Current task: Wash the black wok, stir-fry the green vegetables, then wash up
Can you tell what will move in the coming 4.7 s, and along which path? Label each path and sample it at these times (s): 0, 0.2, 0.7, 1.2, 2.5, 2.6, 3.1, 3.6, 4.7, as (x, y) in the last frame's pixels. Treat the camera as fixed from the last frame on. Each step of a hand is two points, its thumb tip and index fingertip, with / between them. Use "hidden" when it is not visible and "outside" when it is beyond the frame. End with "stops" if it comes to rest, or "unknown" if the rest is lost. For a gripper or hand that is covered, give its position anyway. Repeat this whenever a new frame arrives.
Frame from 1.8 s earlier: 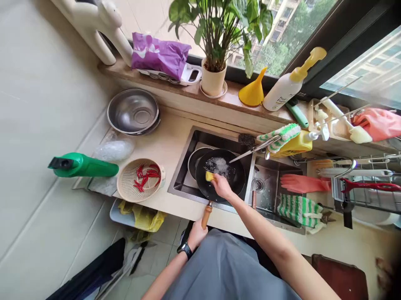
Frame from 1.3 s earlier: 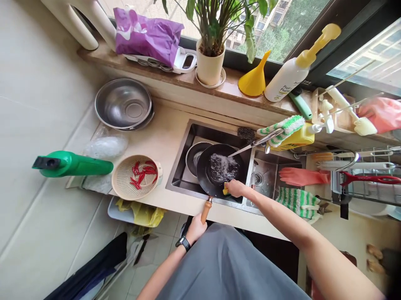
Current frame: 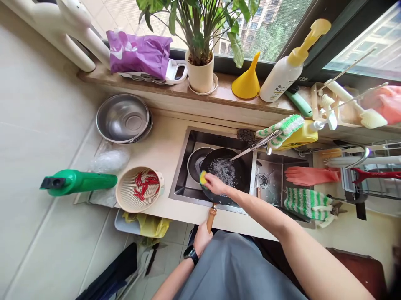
yellow sponge: (204, 178) (225, 195) (224, 152) (229, 182) (229, 188) (232, 183) (212, 160) (232, 189) (223, 179)
right hand: (206, 183)/(206, 184) (228, 199)/(229, 200) (229, 162)/(222, 158) (228, 193)/(226, 193) (230, 193)/(228, 192) (233, 189)/(230, 188) (212, 167)/(212, 163) (234, 194)/(231, 193) (226, 192)/(222, 188)

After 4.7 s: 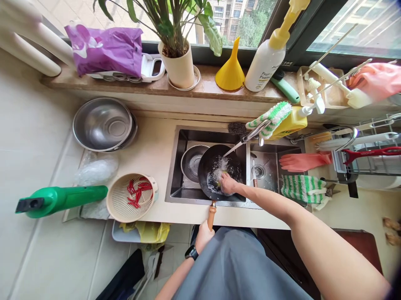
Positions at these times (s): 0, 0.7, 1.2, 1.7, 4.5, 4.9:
yellow sponge: (219, 176) (226, 149) (207, 179) (220, 162) (209, 76) (209, 76)
right hand: (223, 188)/(220, 185) (223, 143)/(220, 143) (211, 186)/(209, 185) (219, 164)/(218, 163) unknown

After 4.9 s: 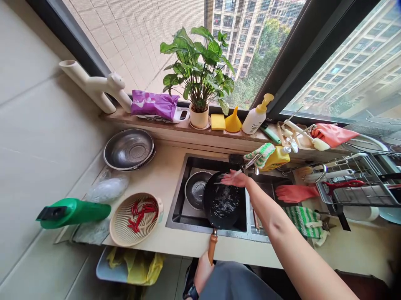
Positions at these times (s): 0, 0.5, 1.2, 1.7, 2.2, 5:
metal spatula with wooden handle: (255, 214) (255, 214) (263, 206) (256, 218) (234, 212) (268, 218)
right hand: (229, 170)/(226, 176) (231, 175)/(230, 178) (260, 209)/(262, 211) (271, 241)/(273, 245) (235, 223)/(240, 223) (283, 249)/(275, 237)

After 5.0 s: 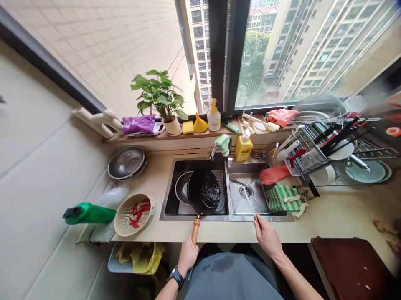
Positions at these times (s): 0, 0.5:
black wok with wooden handle: (204, 192) (195, 179)
metal spatula with wooden handle: (247, 199) (255, 202)
left hand: (194, 247)/(198, 242) (175, 247)/(173, 244)
right hand: (256, 220)/(253, 214) (269, 224)/(261, 216)

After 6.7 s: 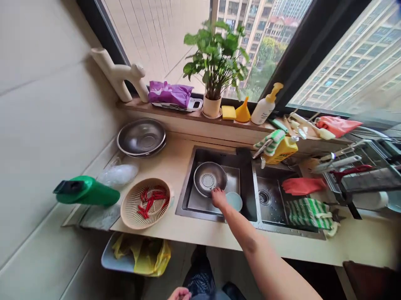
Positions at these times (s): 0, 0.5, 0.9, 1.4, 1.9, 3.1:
perforated steel colander: (210, 178) (227, 171) (242, 186) (233, 185) (225, 184) (237, 177)
right hand: (214, 197)/(211, 194) (240, 168)/(238, 175) (262, 178)/(258, 188) (249, 180)/(249, 192) (256, 179)/(258, 178) (250, 175)/(250, 170)

